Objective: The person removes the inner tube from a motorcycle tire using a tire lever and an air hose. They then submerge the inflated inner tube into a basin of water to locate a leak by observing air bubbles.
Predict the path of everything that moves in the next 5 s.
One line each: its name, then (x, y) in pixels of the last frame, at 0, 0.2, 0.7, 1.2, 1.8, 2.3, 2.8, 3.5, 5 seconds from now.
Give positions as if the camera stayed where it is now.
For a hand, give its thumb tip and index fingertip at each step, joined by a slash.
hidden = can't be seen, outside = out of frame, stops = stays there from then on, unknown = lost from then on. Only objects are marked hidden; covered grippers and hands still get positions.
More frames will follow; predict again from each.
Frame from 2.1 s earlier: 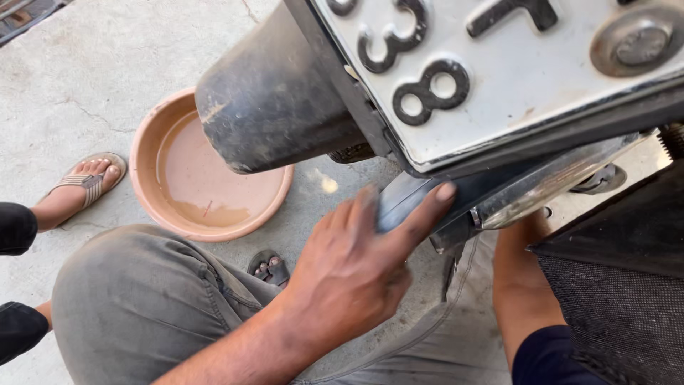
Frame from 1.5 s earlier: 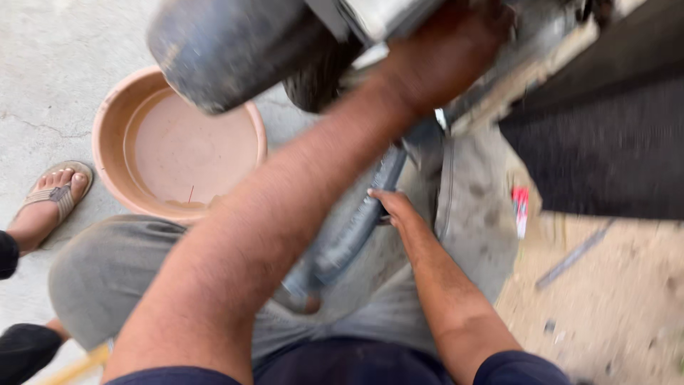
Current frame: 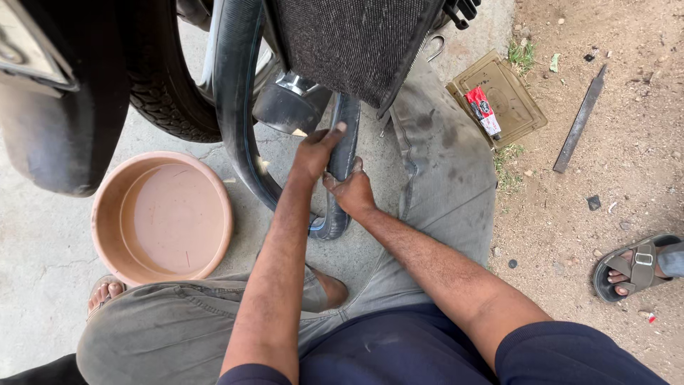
black inner tube with blue stripe: (244, 160) (238, 163) (250, 182) (236, 174) (271, 181) (242, 123) (258, 113) (270, 135) (241, 168)
olive plastic toolbox with hinged lid: (496, 102) (496, 102) (496, 102) (496, 102) (496, 102) (496, 102) (496, 102) (496, 102) (447, 119)
left hand: (340, 126)/(330, 135) (341, 137)/(333, 143) (345, 119)/(326, 123) (327, 102)/(310, 106) (390, 152)/(372, 144) (340, 76)/(315, 78) (348, 83)/(328, 89) (372, 83)/(346, 77) (346, 123)/(329, 118)
right hand: (324, 178)/(345, 162) (319, 181)/(340, 165) (351, 203)/(355, 182) (566, 172)/(568, 182) (465, 183)/(468, 188) (508, 223)/(507, 224) (493, 159)/(490, 159) (587, 93)/(569, 93) (364, 112)/(368, 107)

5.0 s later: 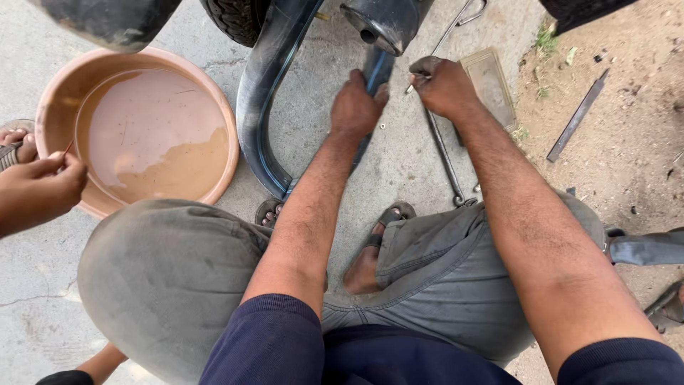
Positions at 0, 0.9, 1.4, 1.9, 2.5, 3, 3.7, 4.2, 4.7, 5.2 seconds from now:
black inner tube with blue stripe: (254, 134) (263, 113) (257, 90) (270, 91) (274, 102) (287, 96) (220, 140) (313, 175) (282, 131) (267, 128)
yellow air hose with metal nozzle: (328, 157) (328, 157) (328, 157) (328, 157) (306, 208) (175, 302) stops
olive plastic toolbox with hinged lid: (483, 94) (516, 96) stops
left hand: (386, 90)/(361, 82) (381, 104)/(366, 88) (361, 103)/(347, 84) (369, 152)/(362, 143) (362, 159)/(357, 143) (409, 157)/(407, 145) (430, 170)/(412, 119) (454, 152)/(415, 133) (450, 163)/(425, 148) (448, 152)/(416, 140)
right hand: (409, 78)/(410, 74) outside unknown

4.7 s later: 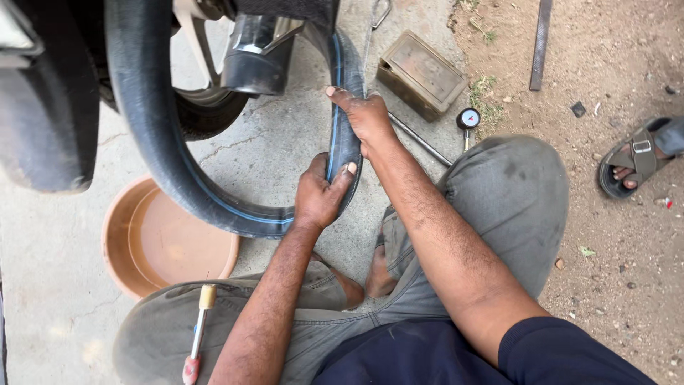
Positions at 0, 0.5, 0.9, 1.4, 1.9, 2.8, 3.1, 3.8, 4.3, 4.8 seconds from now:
black inner tube with blue stripe: (203, 198) (197, 198) (357, 122) (306, 112) (322, 120) (225, 174) (213, 195) (245, 235) (333, 139) (341, 127)
left hand: (353, 169)/(337, 162) (346, 160)/(329, 158) (356, 160)/(333, 165) (302, 145)/(289, 153) (313, 156)/(286, 152) (346, 177)/(329, 168) (349, 168)/(334, 162) (335, 165)/(324, 157) (329, 161)/(318, 154) (328, 160)/(325, 153)
right hand: (330, 90)/(335, 99) (328, 92)/(332, 103) (384, 68)/(398, 66) outside outside (367, 148)/(344, 136) (370, 134)/(348, 131) (360, 123)/(340, 101) (555, 126)/(560, 119) (496, 288)/(496, 285)

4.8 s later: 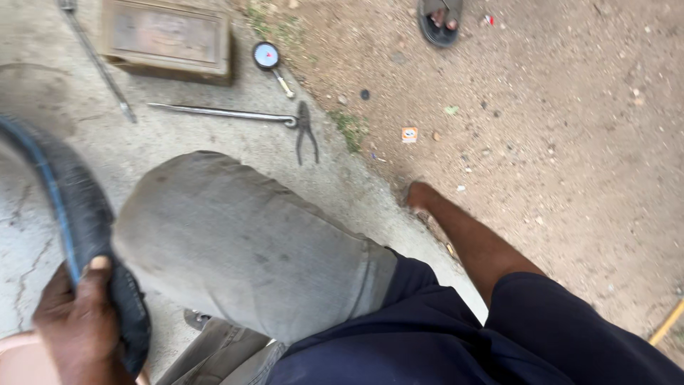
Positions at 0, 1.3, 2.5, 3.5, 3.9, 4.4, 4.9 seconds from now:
black inner tube with blue stripe: (83, 214) (97, 307) outside outside outside outside outside
small thin matchstick: hidden hidden hidden (91, 295) (90, 297) (91, 316) (88, 305)
left hand: (98, 264)/(96, 253) (87, 274)/(101, 266) (45, 332)/(39, 311) (95, 341)/(39, 311) (97, 344)/(41, 311) (109, 340)/(45, 312) (105, 345)/(43, 316)
right hand: (409, 203)/(408, 199) (455, 145)/(460, 134) (50, 231)/(37, 213) (90, 305)/(78, 294) (88, 307)/(80, 298) (88, 313)/(76, 306) (93, 311)/(79, 303)

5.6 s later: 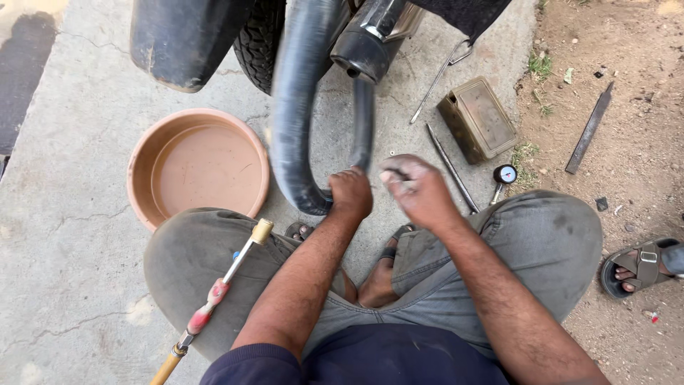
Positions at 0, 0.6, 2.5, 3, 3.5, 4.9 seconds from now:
black inner tube with blue stripe: (291, 155) (302, 135) hidden hidden (303, 174) (304, 177)
yellow air hose with metal nozzle: (217, 292) (193, 347) (331, 185) (324, 176) (318, 167) (322, 172)
small thin matchstick: (391, 174) (351, 187) hidden hidden hidden hidden
left hand: (359, 191)/(347, 170) (324, 257)/(299, 215) unknown
right hand: (386, 176)/(384, 165) (353, 196)/(355, 186) (308, 99)/(312, 99) (313, 98)/(315, 93) (311, 95)/(312, 87) (313, 104)/(314, 99)

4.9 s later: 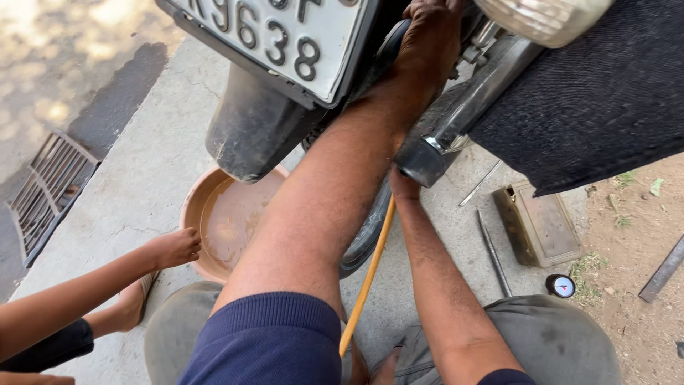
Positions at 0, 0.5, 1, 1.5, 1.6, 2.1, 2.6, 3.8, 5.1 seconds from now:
black inner tube with blue stripe: (367, 235) (372, 233) (353, 181) (358, 211) (389, 180) (389, 180) (389, 180) (389, 180) (360, 248)
round peach plastic basin: (233, 219) (233, 219) (233, 219) (233, 219) (233, 219) (274, 197) (277, 203) (416, 220) (409, 223)
yellow air hose with metal nozzle: (386, 225) (395, 245) (313, 338) outside stops
left hand: (437, 47)/outside (460, 47)/(466, 26) (397, 282)/(387, 226) outside (217, 307)/(224, 286) (233, 186)/(224, 187) (232, 185)/(221, 192) (368, 202)/(356, 207) (364, 202)/(367, 169)
right hand: (395, 157)/(397, 152) (404, 175)/(402, 191) outside (375, 224)/(377, 225) (354, 203)/(351, 200) (329, 197)/(337, 182) (338, 204)/(340, 199) (473, 236)/(477, 237) (424, 234)/(443, 233)

